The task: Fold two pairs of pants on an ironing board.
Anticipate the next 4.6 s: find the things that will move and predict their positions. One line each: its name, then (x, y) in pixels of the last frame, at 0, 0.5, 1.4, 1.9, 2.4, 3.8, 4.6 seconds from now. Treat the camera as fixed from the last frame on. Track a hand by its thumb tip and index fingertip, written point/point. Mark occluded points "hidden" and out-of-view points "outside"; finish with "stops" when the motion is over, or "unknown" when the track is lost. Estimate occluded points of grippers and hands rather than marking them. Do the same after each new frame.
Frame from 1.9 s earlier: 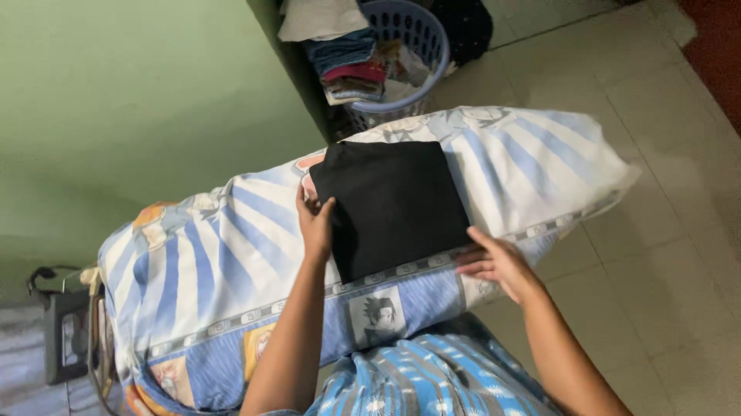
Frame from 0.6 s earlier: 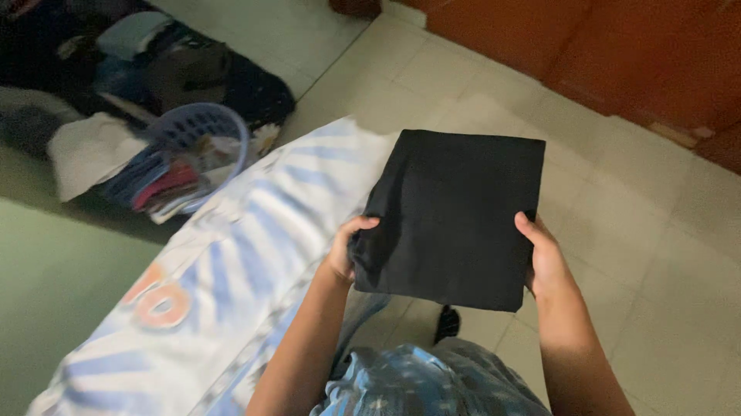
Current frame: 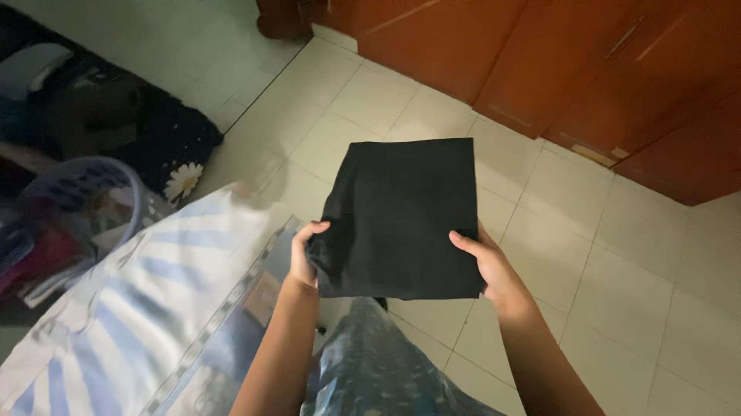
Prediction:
folded black pants: (401, 220) (385, 103) outside outside outside outside (44, 64)
left hand: (324, 224)/(351, 223) (320, 103)/(340, 108) (273, 5)/(289, 13) outside outside (34, 2)/(41, 9) (74, 68)/(76, 84)
right hand: (453, 235)/(454, 211) (431, 104)/(432, 95) outside outside outside outside (26, 43)/(27, 52)

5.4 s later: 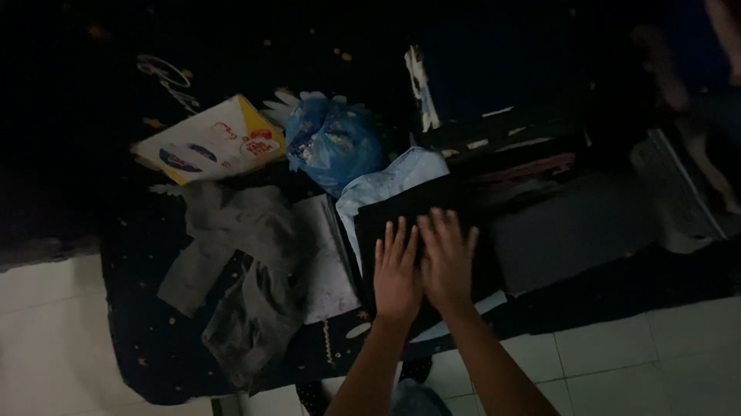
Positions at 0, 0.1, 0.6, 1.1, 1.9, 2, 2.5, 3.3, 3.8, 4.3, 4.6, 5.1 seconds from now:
gray pants: (241, 266) (241, 266) (241, 266) (264, 255) outside outside outside outside outside outside outside outside
left hand: (398, 258)/(399, 225) (402, 253)/(402, 224) (379, 258)/(372, 231) (268, 334)/(250, 322) outside outside outside unknown
right hand: (431, 246)/(434, 216) (414, 245)/(412, 216) (405, 250)/(430, 220) (307, 316)/(317, 287) outside outside outside outside unknown

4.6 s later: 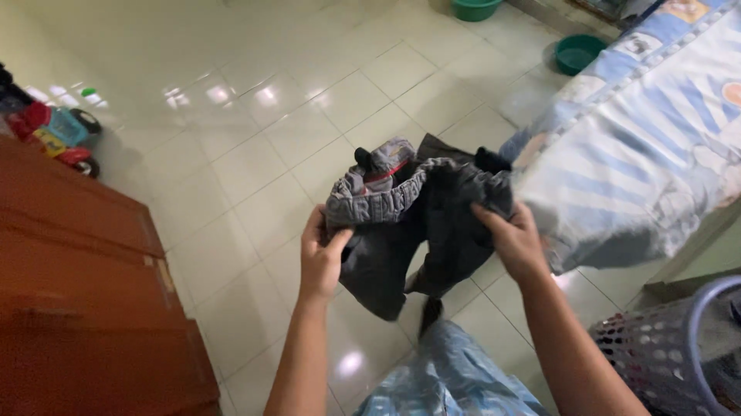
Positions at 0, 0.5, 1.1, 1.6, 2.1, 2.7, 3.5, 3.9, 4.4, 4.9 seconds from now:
gray pants: (419, 225) (424, 82) (468, 1) outside outside outside outside outside (735, 68) (729, 71)
left hand: (350, 225)/(346, 207) (351, 68)/(346, 66) outside outside outside outside outside outside outside outside
right hand: (474, 209)/(471, 202) (481, 67)/(478, 59) (540, 10)/outside outside outside outside (629, 30)/(648, 36) outside (699, 122)/(733, 136) (591, 174)/(604, 187)

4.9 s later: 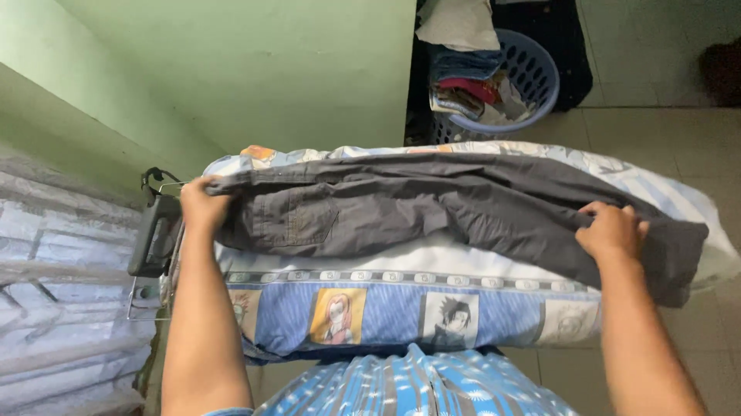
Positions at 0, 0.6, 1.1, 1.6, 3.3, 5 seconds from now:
gray pants: (452, 208) (430, 254) (429, 253) (434, 239) (436, 225) (431, 235)
left hand: (232, 194)/(215, 180) (191, 281)/(202, 264) (236, 191)/(207, 184) (233, 187)/(204, 191) (330, 242)/(337, 207) (198, 265)/(184, 275)
right hand: (581, 234)/(587, 215) (640, 323)/(635, 316) (671, 231)/(702, 246) (664, 197)/(690, 205) (671, 244)/(695, 266) unknown

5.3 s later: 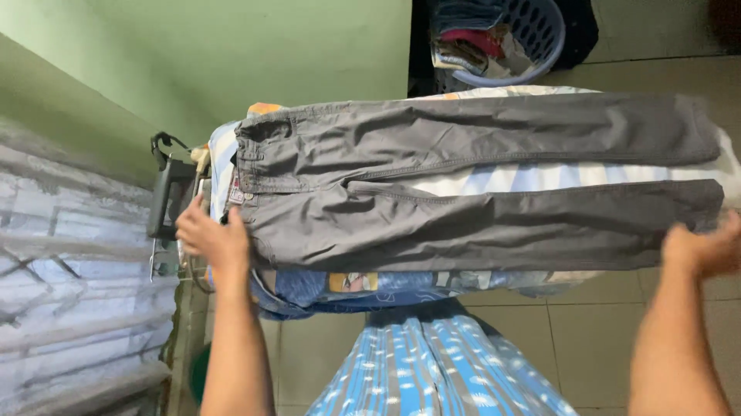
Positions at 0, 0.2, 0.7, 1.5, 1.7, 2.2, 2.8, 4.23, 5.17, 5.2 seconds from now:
left hand: (240, 208)/(205, 206) (350, 184)/(339, 163) (420, 182)/(447, 148) (493, 173)/(491, 169) (483, 158)/(465, 121) (474, 158)/(449, 122) (471, 205)/(459, 165) (250, 201)/(238, 185) (246, 254)/(223, 261) (247, 256)/(224, 262)
right hand: (692, 228)/(724, 212) (604, 185)/(608, 169) (627, 167)/(618, 154) (525, 128)/(514, 115) (586, 156)/(596, 118) (561, 165)/(560, 132) (464, 153)/(448, 134) (497, 160)/(503, 137) unknown

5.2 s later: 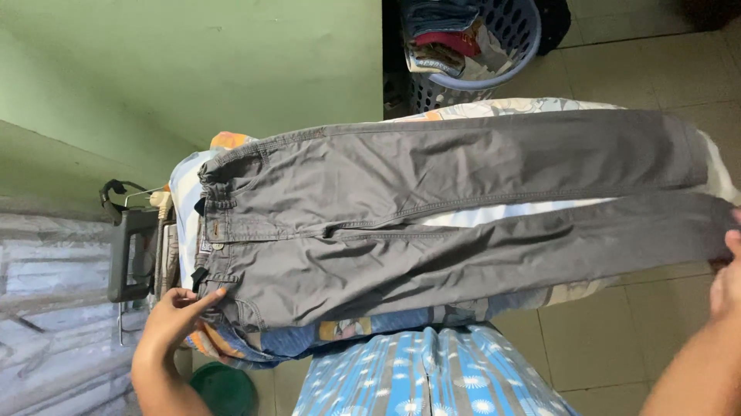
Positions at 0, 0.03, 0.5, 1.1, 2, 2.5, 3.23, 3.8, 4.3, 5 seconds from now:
gray pants: (434, 220) (435, 219) (433, 191) (433, 164) (443, 162) (431, 165) (431, 165) (431, 165) (420, 156) (402, 159)
left hand: (220, 297)/(196, 305) (222, 299)/(197, 306) (128, 220)/(134, 213) (370, 218)/(359, 186) (317, 243)/(311, 191) (513, 156)/(512, 118) (465, 171)/(455, 131) (343, 190)/(320, 161) (191, 193)/(169, 197) (244, 166)/(245, 155)

